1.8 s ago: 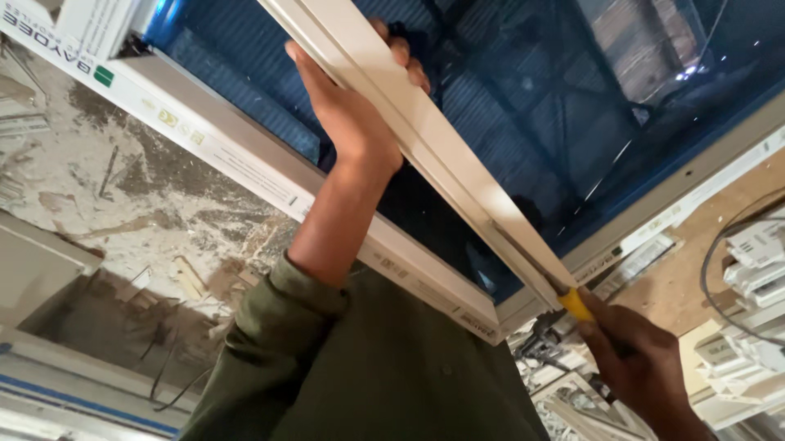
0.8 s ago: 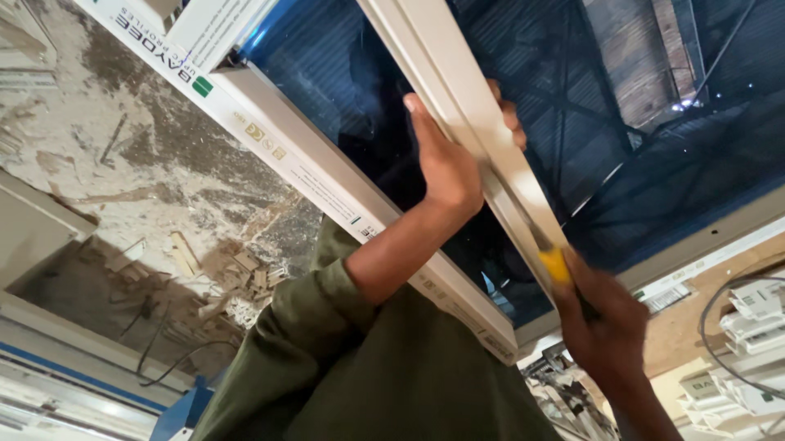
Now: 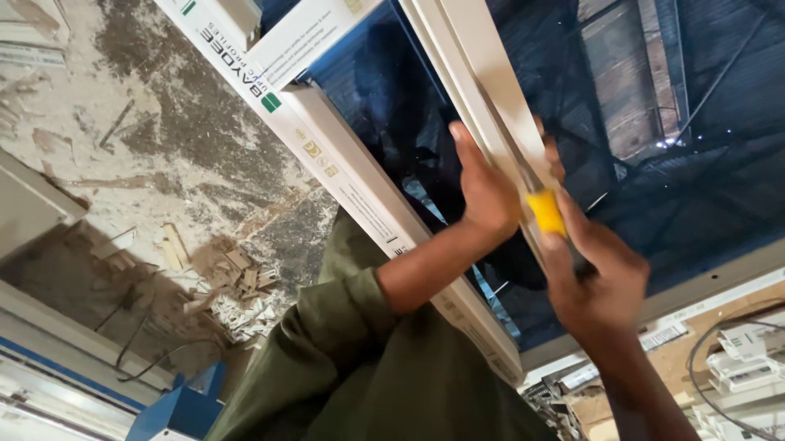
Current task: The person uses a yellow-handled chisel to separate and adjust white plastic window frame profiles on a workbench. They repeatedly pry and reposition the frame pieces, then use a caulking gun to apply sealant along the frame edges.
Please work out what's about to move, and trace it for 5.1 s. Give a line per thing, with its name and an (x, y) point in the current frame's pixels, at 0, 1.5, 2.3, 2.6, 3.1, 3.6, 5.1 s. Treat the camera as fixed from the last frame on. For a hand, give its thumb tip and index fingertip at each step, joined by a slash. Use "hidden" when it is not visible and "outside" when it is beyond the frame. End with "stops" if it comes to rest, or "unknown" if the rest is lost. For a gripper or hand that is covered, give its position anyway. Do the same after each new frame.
yellow-handled chisel: (540, 200) (558, 305) (463, 320) (404, 296) (360, 322) (459, 412) (513, 369)
white plastic profile strip with mitred ends: (500, 116) (509, 236) (562, 317) stops
left hand: (444, 128)/(537, 124) (424, 166)/(449, 135) (482, 296)/(497, 269) (372, 230)/(378, 203) (288, 197)/(295, 176) (366, 261)/(373, 249) (327, 285)/(316, 273)
right hand: (550, 233)/(563, 193) (579, 334)/(553, 344) (480, 356)/(464, 316) (415, 336)/(410, 292) (370, 365)/(374, 309) (466, 437)/(473, 406) (517, 406)/(523, 362)

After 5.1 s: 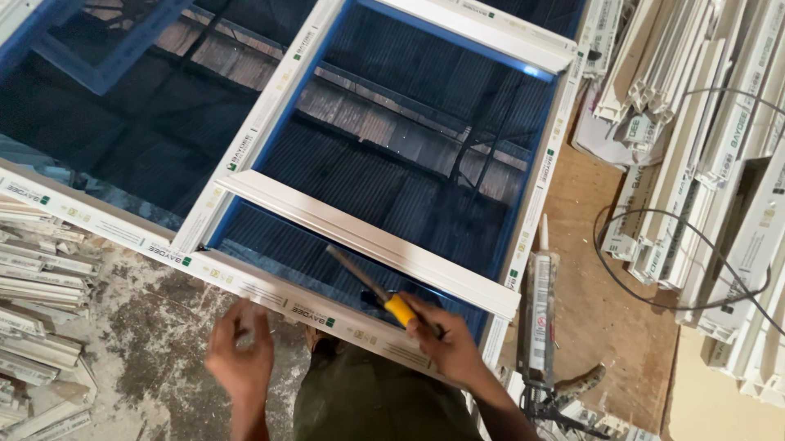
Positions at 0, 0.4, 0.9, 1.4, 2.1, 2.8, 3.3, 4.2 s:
yellow-handled chisel: (390, 301) (475, 287) (500, 292) (475, 291) (472, 295) (485, 295) (507, 303) (528, 303)
white plastic profile strip with mitred ends: (365, 241) (365, 241) (365, 241) (365, 241) (365, 241) (365, 241) (365, 241) (319, 216)
left hand: (253, 310)/(242, 303) (243, 293)/(195, 279) (252, 273)/(212, 238) (248, 280)/(221, 237) (259, 293)/(248, 238) (265, 312)/(263, 248) (286, 271)/(282, 234) (256, 197)/(276, 185)
right hand: (408, 324)/(402, 298) (486, 313)/(485, 283) (508, 323)/(506, 294) (487, 318)/(484, 287) (484, 323)/(482, 291) (496, 322)/(495, 293) (520, 334)/(521, 306) (551, 321)/(545, 300)

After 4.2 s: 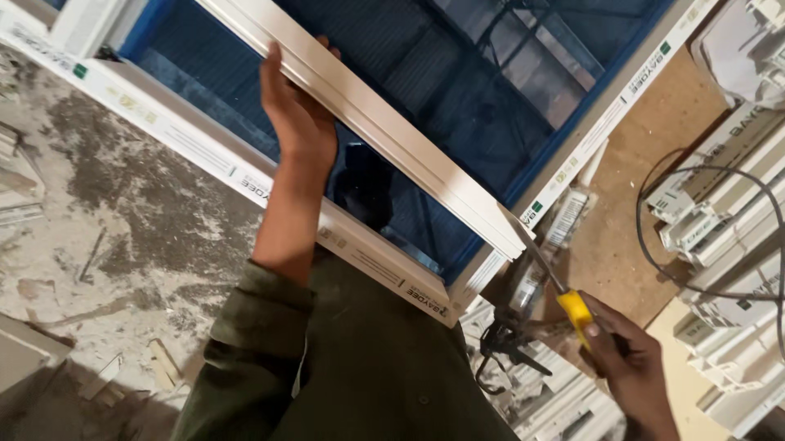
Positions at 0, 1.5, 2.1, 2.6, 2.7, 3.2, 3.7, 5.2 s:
yellow-handled chisel: (567, 295) (511, 243) (487, 221) (457, 200) (442, 185) (428, 167) (402, 146) (491, 231)
white plastic profile strip with mitred ends: (350, 104) (353, 112) (362, 106) (371, 110) (372, 114) (382, 122) (407, 142) (378, 98)
left hand: (270, 51)/(297, 33) (258, 75)/(336, 62) (285, 87)/(362, 78) (301, 101)/(374, 88) (306, 109)/(375, 92) (317, 120)/(380, 99) (351, 144)/(402, 123) (284, 18)/(344, 16)
right hand: (588, 327)/(586, 298) (533, 275)/(533, 243) (501, 244)/(506, 216) (471, 220)/(474, 194) (457, 209)/(460, 183) (442, 191)/(443, 162) (416, 165)/(422, 138) (513, 264)/(483, 257)

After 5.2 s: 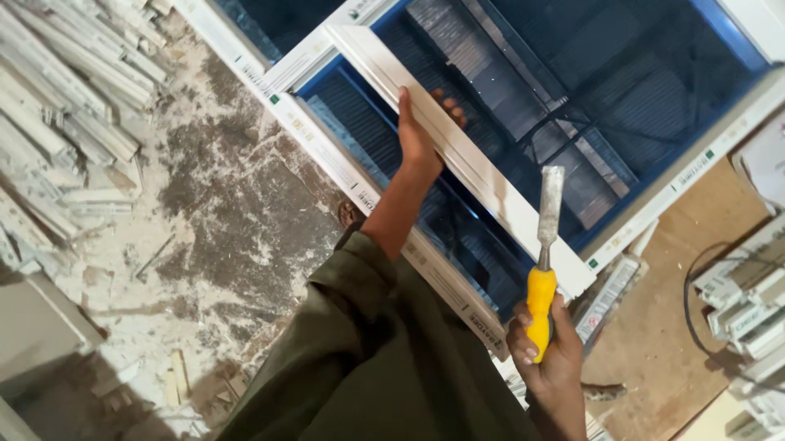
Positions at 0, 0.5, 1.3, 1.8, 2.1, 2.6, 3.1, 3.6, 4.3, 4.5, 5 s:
yellow-handled chisel: (542, 269) (527, 304) (488, 313) (514, 325) (564, 312) (582, 360) (595, 400) (596, 356) (603, 362) (603, 350) (605, 338)
white plastic profile strip with mitred ends: (456, 153) (507, 189) (507, 189) (507, 189) (507, 189) (507, 189) (480, 169) (462, 161) (480, 174) (471, 164) (432, 161)
left hand: (400, 92)/(440, 96) (435, 180)/(427, 165) (491, 222)/(493, 222) (301, 208)/(308, 200) (322, 226)/(311, 190) (533, 231)/(546, 205) (551, 204)/(522, 194) (493, 215)/(496, 196) (504, 197)/(519, 192) (488, 191)/(504, 191) (452, 178)/(462, 178)
right hand: (562, 301)/(533, 293) (543, 331)/(519, 314) (507, 338)/(489, 317) (535, 350)/(507, 335) (575, 349)/(547, 311) (558, 382)/(553, 360) (594, 429)/(601, 420) (600, 382)/(592, 363) (606, 384)/(592, 368) (606, 373)/(596, 356) (614, 363)/(601, 345)

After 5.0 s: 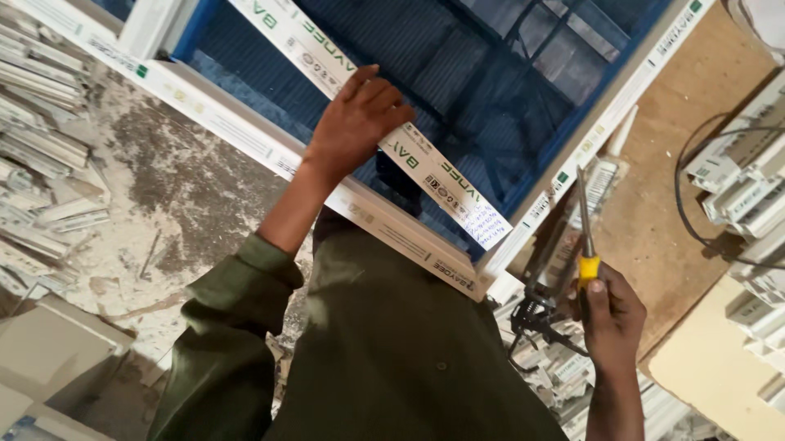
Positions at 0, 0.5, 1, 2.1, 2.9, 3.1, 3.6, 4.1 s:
yellow-handled chisel: (589, 258) (580, 254) (574, 294) (539, 255) (535, 286) (542, 299) (481, 220) (386, 103)
white plastic profile strip with mitred ends: (364, 107) (379, 118) (375, 102) (363, 94) (366, 87) (366, 89) (369, 83) (380, 71)
left hand: (395, 121)/(405, 118) (406, 126)/(416, 123) (343, 113)/(291, 71) (265, 31)/(333, 33) (276, 33)/(344, 33) (277, 35)/(344, 35) (278, 40)/(351, 33) (313, 63)/(391, 43)
right hand: (598, 283)/(586, 266) (591, 278)/(582, 260) (584, 320)/(590, 288) (546, 272)/(547, 244) (542, 314)/(543, 289) (548, 326)/(548, 298) (492, 244)/(491, 217) (400, 131)/(386, 91)

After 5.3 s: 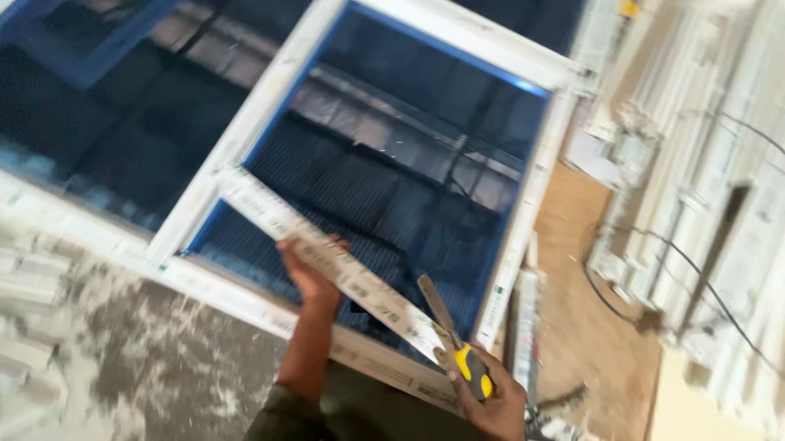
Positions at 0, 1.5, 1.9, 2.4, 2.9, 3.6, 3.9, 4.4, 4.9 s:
yellow-handled chisel: (457, 347) (497, 325) (495, 319) (495, 312) (491, 311) (497, 306) (501, 309) stops
white plastic profile strip with mitred ends: (337, 267) (363, 285) (363, 282) (369, 282) (371, 282) (363, 280) (357, 280) (355, 278) (350, 276)
left hand: (276, 247)/(308, 228) (339, 258)/(335, 258) (335, 253)/(335, 257) (336, 251)/(339, 256) (333, 260)/(286, 248) (372, 281)/(366, 255) (361, 279)/(357, 258) stops
right hand: (454, 373)/(470, 348) (474, 339)/(500, 332) (473, 334)/(498, 325) (476, 334)/(502, 320) (474, 335)/(499, 321) (476, 330)/(501, 316) (474, 331)/(496, 324) (478, 331)/(501, 321) (481, 331)/(500, 321)

